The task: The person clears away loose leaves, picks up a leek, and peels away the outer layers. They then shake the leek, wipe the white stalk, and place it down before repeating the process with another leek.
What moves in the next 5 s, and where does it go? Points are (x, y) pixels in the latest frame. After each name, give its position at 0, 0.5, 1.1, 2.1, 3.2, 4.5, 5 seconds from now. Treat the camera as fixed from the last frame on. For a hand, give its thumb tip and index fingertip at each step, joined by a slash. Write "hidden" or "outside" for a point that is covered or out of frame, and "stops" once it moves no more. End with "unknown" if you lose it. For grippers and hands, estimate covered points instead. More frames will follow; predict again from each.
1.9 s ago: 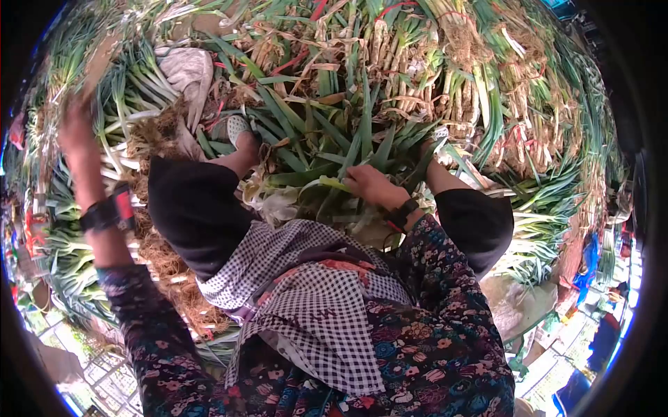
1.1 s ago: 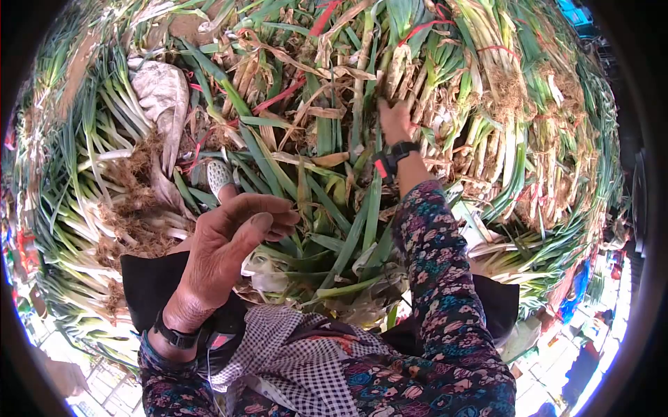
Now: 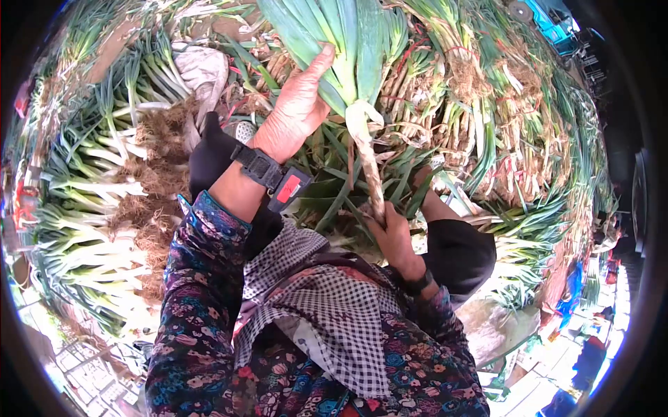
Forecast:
thick leek with broad leaves: (356, 113) (321, 114) (334, 128) (331, 97) (350, 118) (357, 79) (334, 83)
left hand: (331, 48)/(341, 44) (294, 48)/(306, 44) (315, 56)/(324, 49) (289, 20)/(302, 22) (323, 60)/(337, 56) (368, 145)/(373, 142) (323, 44)/(342, 56)
right hand: (371, 217)/(378, 206) (333, 114)/(326, 104) (348, 126)/(338, 106) (384, 164)/(389, 156) (346, 189)/(353, 176) (360, 168)/(361, 176) (351, 160)/(370, 137)

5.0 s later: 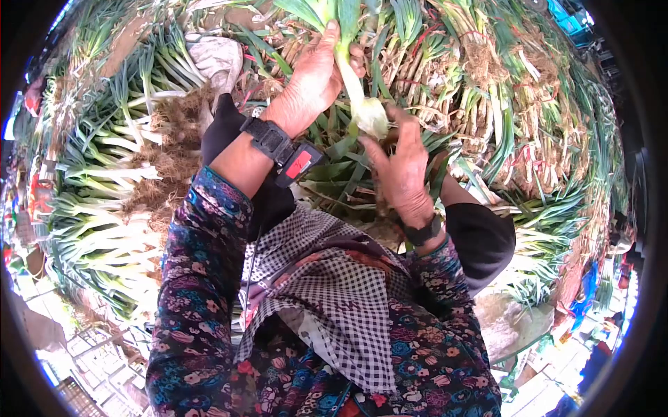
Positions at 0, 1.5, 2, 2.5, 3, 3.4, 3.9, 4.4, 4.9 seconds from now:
thick leek with broad leaves: (343, 60) (289, 55) (267, 66) (266, 59) (296, 74) (306, 91) (501, 109) (100, 55) (107, 193)
left hand: (330, 23)/(351, 35) outside/(271, 3) (209, 24)/(244, 22) (220, 15)/(255, 12) (268, 16)/(300, 25) (304, 30)/(317, 38) (487, 157)/(488, 154) (120, 45)/(139, 43) (126, 189)/(124, 182)
right hand: (363, 138)/(382, 114) (374, 191)/(381, 183) (352, 166)/(360, 159) (396, 164)/(403, 147) (355, 194)/(363, 185) (380, 188)/(376, 174) (425, 196)/(443, 178) (376, 201)/(376, 189) (360, 212)/(364, 203)

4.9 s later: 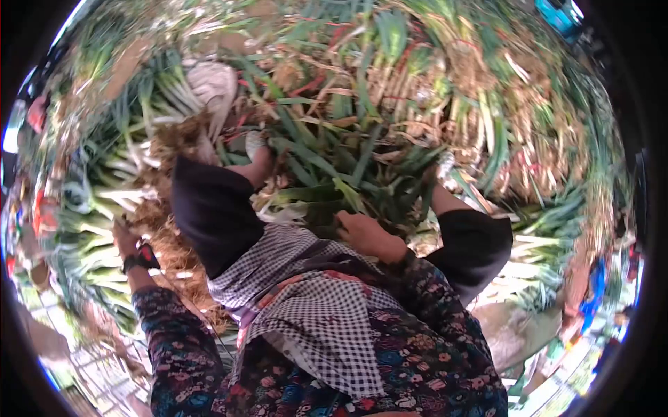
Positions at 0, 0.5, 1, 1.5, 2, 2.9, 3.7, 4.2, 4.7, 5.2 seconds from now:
thick leek with broad leaves: (110, 214) (79, 177) (495, 80) (534, 236) hidden hidden hidden hidden hidden hidden
slender leek with long leaves: hidden hidden hidden hidden hidden (392, 53) (349, 90) (293, 75) (267, 97) (292, 108)
left hand: (127, 210)/(125, 203) (98, 184)/(102, 177) (450, 248)/(474, 192) (388, 158)/(397, 149) (328, 133)/(338, 115) (314, 143)/(322, 129) (314, 57)/(329, 67) (270, 59)/(286, 60) (226, 55)/(244, 46) (273, 63)/(278, 51)
right hand: (341, 231)/(345, 222) (319, 214)/(317, 204) (447, 214)/(454, 203) (522, 237)/(527, 237) (404, 102)/(402, 107) (394, 80)/(394, 85) (361, 217)/(363, 203) (306, 85)/(301, 87) (364, 171)/(365, 163) (298, 121)/(307, 104)

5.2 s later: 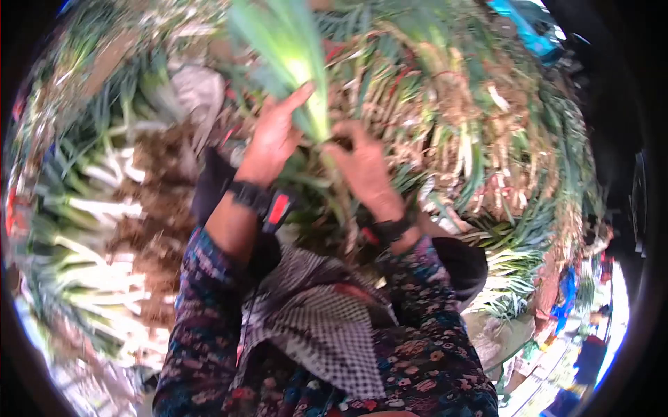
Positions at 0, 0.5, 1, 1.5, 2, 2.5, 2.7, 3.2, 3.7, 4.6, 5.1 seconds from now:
slender leek with long leaves: (322, 138) (311, 121) (321, 116) (337, 112) (354, 124) (352, 122) (364, 113) (320, 81) (286, 71) (285, 92) (264, 68)
long blue-green outer leaf: hidden hidden hidden (299, 78) (357, 75) (409, 192) hidden hidden hidden (392, 198) (392, 198)
left hand: (310, 88)/(311, 74) (295, 75)/(290, 66) (290, 72)/(308, 67) (328, 107)/(341, 99) (352, 117)/(368, 121) (358, 192)/(360, 188) (369, 109)/(367, 109) (305, 66)/(334, 70) (281, 57)/(297, 58) (260, 56)/(302, 55) (253, 57)/(267, 62)
right hand: (326, 151)/(336, 135) (329, 235)/(320, 223) (346, 190)/(354, 175) (343, 180)/(351, 174) (360, 199)/(351, 216) (352, 194)/(343, 204) (363, 172)/(350, 185) (332, 156)/(343, 136) (333, 184)/(338, 173) (314, 222)/(314, 214) (329, 227)/(322, 213)

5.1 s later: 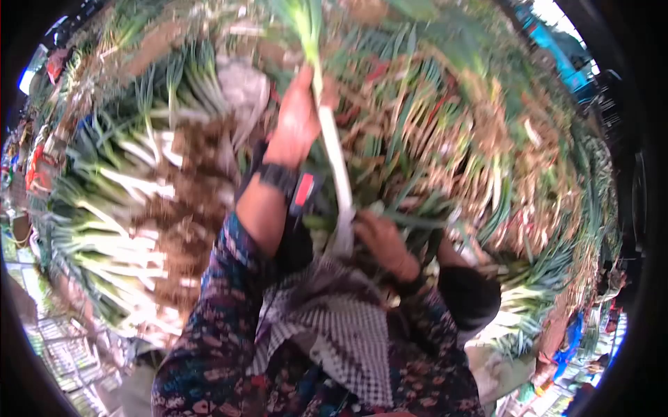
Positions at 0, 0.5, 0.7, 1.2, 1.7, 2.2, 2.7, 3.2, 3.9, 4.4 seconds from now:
slender leek with long leaves: (317, 78) (311, 102) (309, 104) (308, 91) (317, 92) (313, 91) (316, 93) (313, 94) (316, 94) (305, 78)
left hand: (308, 66)/(321, 73) (292, 57)/(310, 85) (293, 58)/(308, 75) (280, 58)/(301, 52) (291, 60)/(306, 49) (291, 67)/(304, 64) (301, 73)/(310, 68) (294, 74)/(305, 77) (293, 72)/(307, 75) (311, 79)/(317, 83)
right hand: (358, 238)/(353, 224) (349, 215)/(359, 211) (347, 223)/(352, 218) (390, 192)/(394, 181) (365, 162)/(375, 156) (364, 169)/(372, 163) (363, 165)/(370, 158) (369, 171)/(371, 164) (375, 180)/(382, 170) (366, 251)/(364, 244)

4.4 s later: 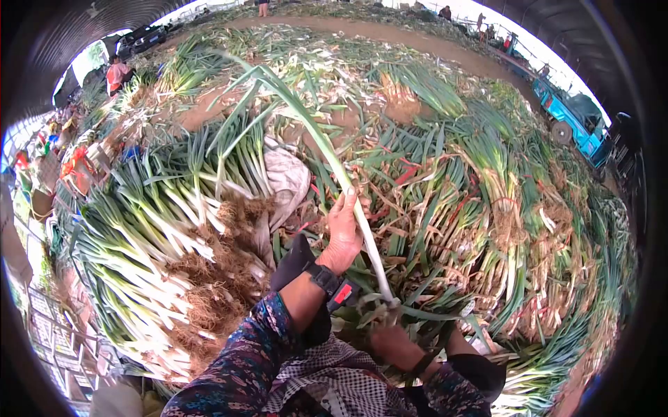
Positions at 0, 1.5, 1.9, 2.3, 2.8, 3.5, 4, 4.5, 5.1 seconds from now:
slender leek with long leaves: (347, 188) (355, 208) (355, 211) (348, 215) (354, 222) (348, 216) (347, 213) (228, 187) (192, 201)
left hand: (351, 190)/(356, 193) (360, 202)/(364, 207) (337, 183)/(352, 189) (324, 175)/(352, 177) (339, 176)/(362, 185) (336, 184)/(357, 193) (337, 188)/(360, 200) (231, 186)/(239, 177) (191, 182)/(192, 185)
right hand: (378, 337)/(378, 331) (394, 283)/(396, 282) (429, 274)/(421, 272) (403, 322)/(406, 320) (375, 323)/(376, 318) (364, 318)/(369, 308) (376, 331)/(368, 329) (399, 347)/(404, 344) (389, 306)/(390, 301)

